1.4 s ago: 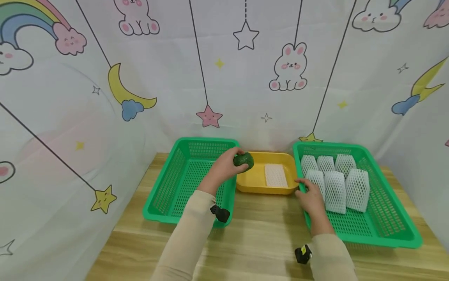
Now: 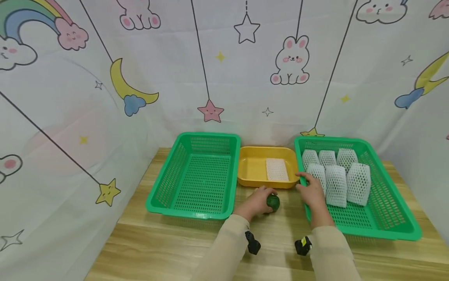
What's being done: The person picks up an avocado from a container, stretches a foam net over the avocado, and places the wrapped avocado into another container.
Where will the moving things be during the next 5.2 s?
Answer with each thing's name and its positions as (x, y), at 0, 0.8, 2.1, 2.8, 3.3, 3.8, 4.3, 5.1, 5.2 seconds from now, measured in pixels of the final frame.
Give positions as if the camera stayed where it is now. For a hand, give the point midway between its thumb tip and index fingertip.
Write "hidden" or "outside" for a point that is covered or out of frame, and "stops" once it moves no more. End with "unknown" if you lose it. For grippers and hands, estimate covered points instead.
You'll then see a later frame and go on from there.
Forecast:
dark green avocado: (273, 202) (267, 202) (267, 202) (267, 202) (264, 201) (272, 138) (258, 151) (249, 164) (249, 165)
white foam net sleeve: (277, 169) (275, 170) (265, 165) (249, 165) (248, 167) stops
left hand: (270, 201) (232, 183) (241, 165) (246, 169) (246, 170) (247, 172) (247, 173) (245, 169) (245, 168)
right hand: (292, 178) (277, 163) unknown

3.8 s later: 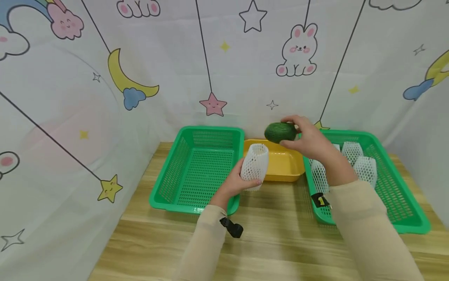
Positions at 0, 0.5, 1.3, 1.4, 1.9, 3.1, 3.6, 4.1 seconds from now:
dark green avocado: (280, 132) (266, 146) (256, 159) (255, 160) (253, 164) (251, 161) (257, 158) hidden
left hand: (252, 168) (253, 168) (250, 164) (250, 164) (249, 163) (245, 160) (244, 158) unknown
right hand: (273, 133) (262, 143) (256, 152) (256, 152) (255, 155) (250, 159) (258, 153) unknown

